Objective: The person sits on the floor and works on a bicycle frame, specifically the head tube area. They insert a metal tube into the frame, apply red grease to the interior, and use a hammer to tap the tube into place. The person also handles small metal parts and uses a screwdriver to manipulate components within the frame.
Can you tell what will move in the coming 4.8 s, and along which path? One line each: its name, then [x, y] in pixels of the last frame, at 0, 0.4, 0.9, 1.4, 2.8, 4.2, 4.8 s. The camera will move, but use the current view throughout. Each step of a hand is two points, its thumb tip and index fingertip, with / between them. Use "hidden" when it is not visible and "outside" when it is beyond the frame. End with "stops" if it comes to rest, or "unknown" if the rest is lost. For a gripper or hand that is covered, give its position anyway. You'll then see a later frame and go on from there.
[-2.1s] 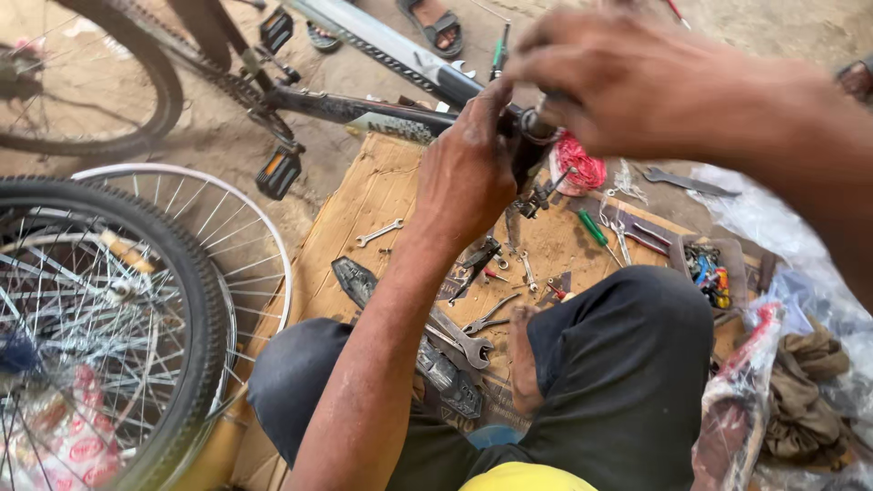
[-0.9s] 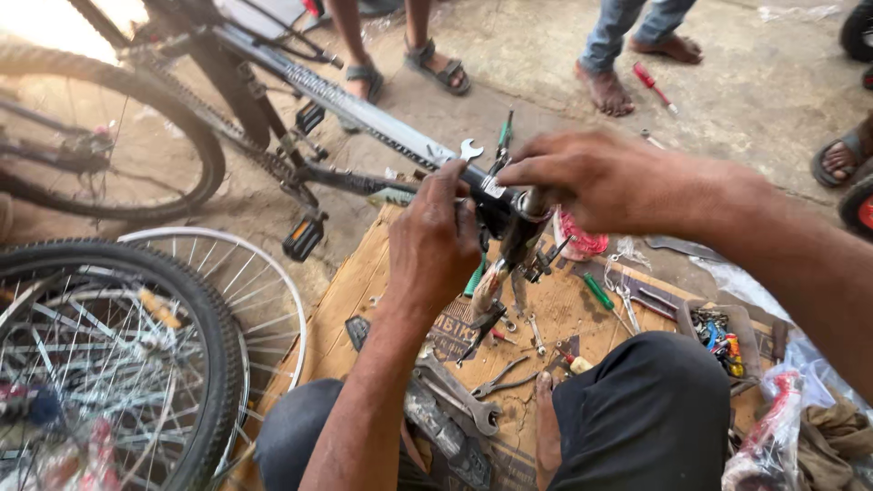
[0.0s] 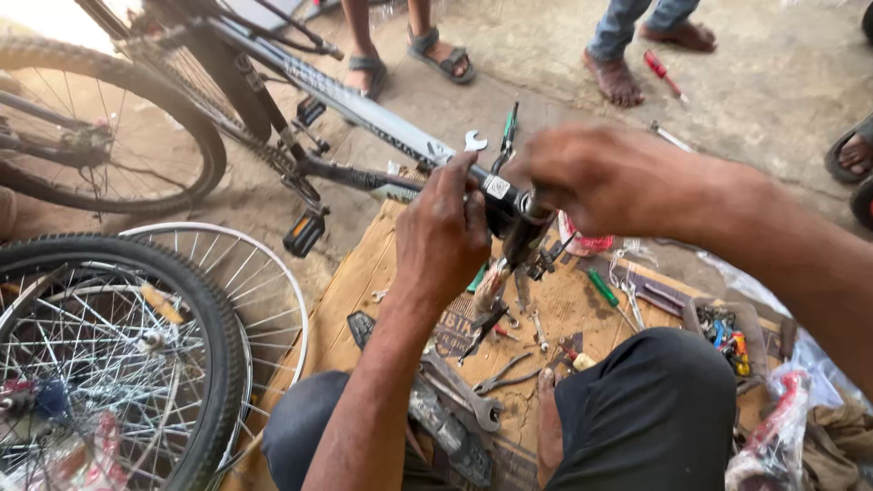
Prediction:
dark threaded headset ring: [543, 191] [538, 195] [549, 179] [542, 190] [546, 186] [560, 171] [544, 182]
left hand: [471, 196]/[464, 159] [472, 192]/[465, 152] [472, 194]/[465, 152] [476, 191]/[472, 151] [474, 190]/[468, 153] [537, 153]/[517, 101] [500, 143]/[503, 104]
right hand: [527, 201]/[508, 166] [533, 193]/[546, 163] [535, 199]/[514, 156] [513, 190]/[519, 157] [535, 182]/[552, 158] [646, 107]/[588, 100] [535, 174]/[536, 125]

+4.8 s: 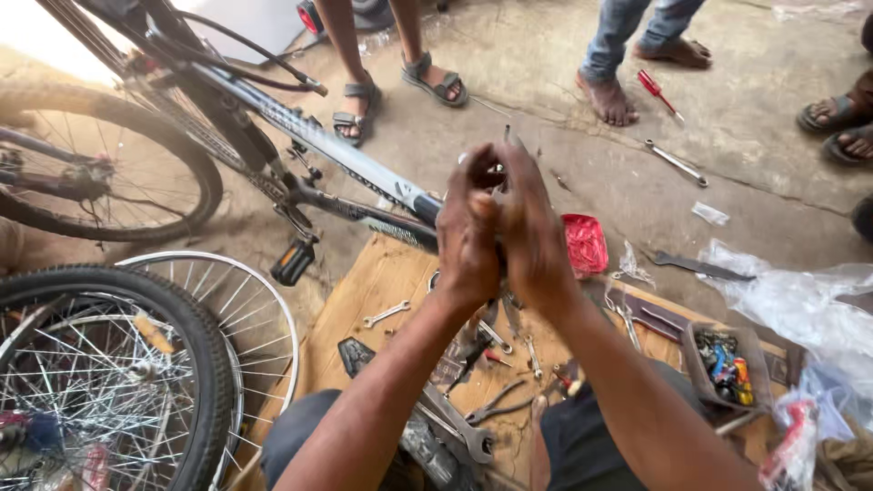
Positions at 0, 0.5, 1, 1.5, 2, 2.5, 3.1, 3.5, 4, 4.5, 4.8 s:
dark threaded headset ring: [516, 220] [505, 228] [493, 221] [522, 245] [502, 219] [514, 232] [507, 229] [508, 224] [506, 251] [511, 258] [507, 244]
left hand: [469, 178]/[478, 131] [441, 113]/[444, 66] [435, 156]/[427, 101] [445, 151]/[434, 89] [466, 177]/[441, 118] [431, 161]/[406, 97] [462, 193]/[431, 122] [462, 179]/[445, 129] [453, 230]/[447, 158] [472, 211]/[452, 155] [481, 239]/[455, 159]
right hand: [509, 208]/[513, 152] [532, 213]/[517, 132] [576, 192]/[560, 96] [531, 194]/[528, 132] [517, 188]/[503, 128] [559, 215]/[544, 144] [532, 267]/[515, 187] [560, 253]/[530, 196] [546, 211]/[530, 166] [530, 214]/[509, 173] [521, 232]/[501, 164]

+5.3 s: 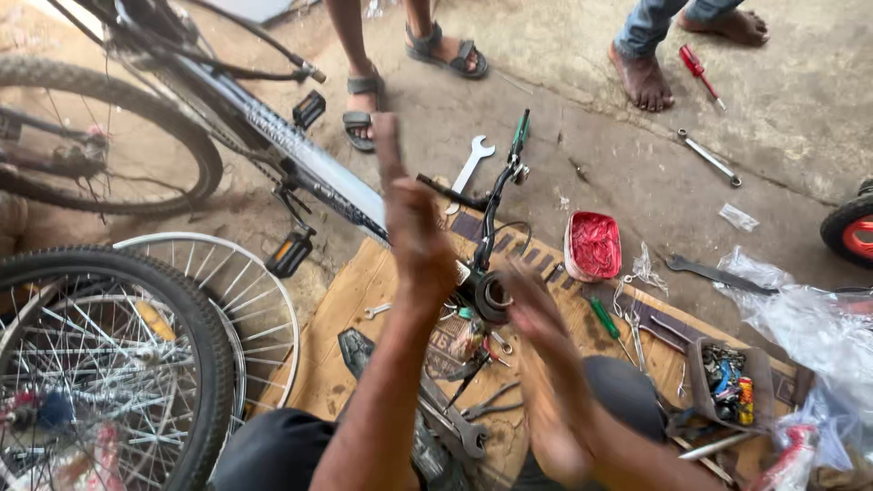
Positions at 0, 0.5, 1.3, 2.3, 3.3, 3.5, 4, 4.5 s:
left hand: [411, 215]/[393, 130] [442, 310]/[424, 194] [462, 289]/[442, 188] [433, 242]/[417, 162] [428, 237]/[402, 139] [446, 295]/[444, 192] [439, 275]/[434, 175] [406, 189]/[391, 120]
right hand: [534, 303]/[518, 249] [531, 245]/[518, 171] [518, 245]/[500, 188] [586, 280]/[560, 209] [530, 283]/[509, 213] [559, 218]/[538, 163] [544, 259]/[508, 176] [568, 341]/[536, 248]

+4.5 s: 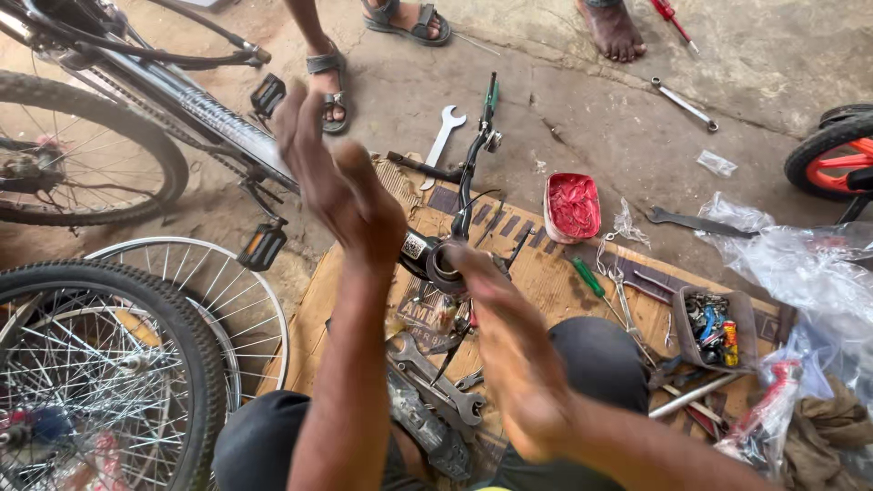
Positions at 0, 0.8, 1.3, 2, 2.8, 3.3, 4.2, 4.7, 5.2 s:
dark threaded headset ring: [449, 265] [454, 264] [445, 266] [428, 275] [448, 278] [446, 272] [454, 275] [442, 277] [444, 265]
left hand: [344, 166]/[329, 97] [445, 335]/[428, 226] [440, 302]/[432, 245] [438, 316]/[415, 229] [446, 321]/[421, 215] [407, 246]/[396, 200] [433, 341]/[429, 210] [446, 325]/[428, 204] [427, 261]/[416, 195]
right hand: [512, 306]/[481, 217] [500, 334]/[488, 263] [485, 275]/[480, 266] [510, 256]/[474, 223] [518, 246]/[488, 199] [501, 254]/[472, 216] [448, 310]/[445, 241] [433, 310]/[418, 244] [506, 238]/[486, 189]

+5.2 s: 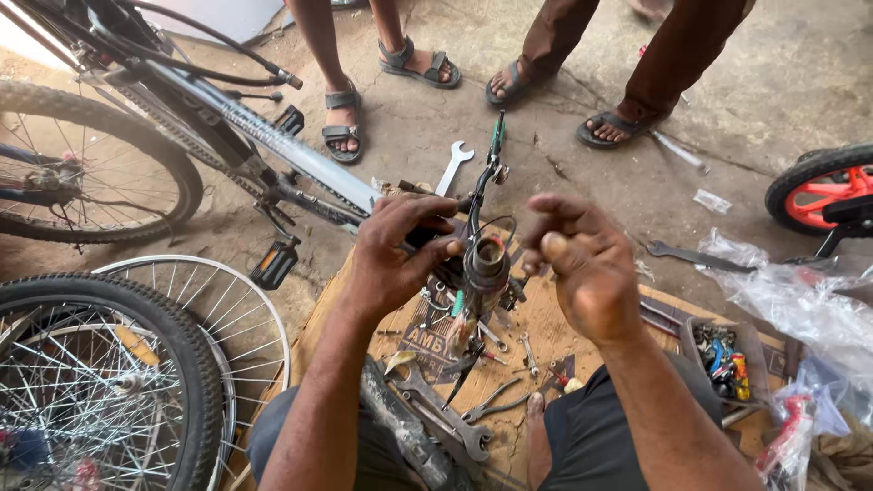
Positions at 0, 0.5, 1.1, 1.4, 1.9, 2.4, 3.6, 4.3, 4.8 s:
dark threaded headset ring: [486, 266] [481, 265] [482, 259] [490, 260] [487, 263] [492, 249] stops
left hand: [473, 260]/[460, 202] [495, 305]/[474, 218] [488, 294]/[465, 212] [488, 290]/[470, 210] [456, 239]/[453, 209] [497, 290]/[470, 206] [482, 271]/[465, 212] [494, 283]/[474, 213] [523, 283]/[494, 220]
right hand: [548, 240]/[530, 197] [532, 241]/[513, 204] [521, 235]/[505, 200] [536, 240]/[515, 202] [527, 236]/[509, 200] [534, 221]/[517, 189] [543, 221]/[526, 188] [543, 227]/[533, 194] [503, 324]/[507, 321]

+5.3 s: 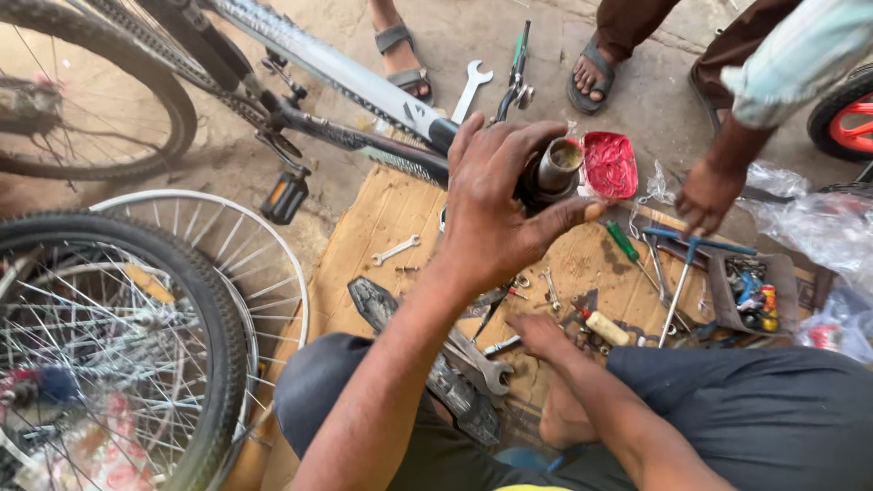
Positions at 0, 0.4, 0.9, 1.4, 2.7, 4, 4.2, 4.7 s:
dark threaded headset ring: [548, 179] [550, 186] [532, 173] [540, 192] [536, 173] [567, 173] stops
left hand: [598, 216]/[557, 134] [609, 210]/[574, 121] [581, 198]/[551, 125] [486, 159]/[459, 95] [499, 171]/[501, 125] [550, 197]/[539, 120] [565, 218]/[539, 119] [555, 215]/[534, 117]
right hand: [527, 338]/[510, 321] [636, 278]/[653, 274] [798, 192]/[801, 185] [646, 122]/[611, 89] [506, 194]/[530, 111] [544, 183]/[567, 109] [556, 205]/[570, 123] [554, 204]/[553, 121]

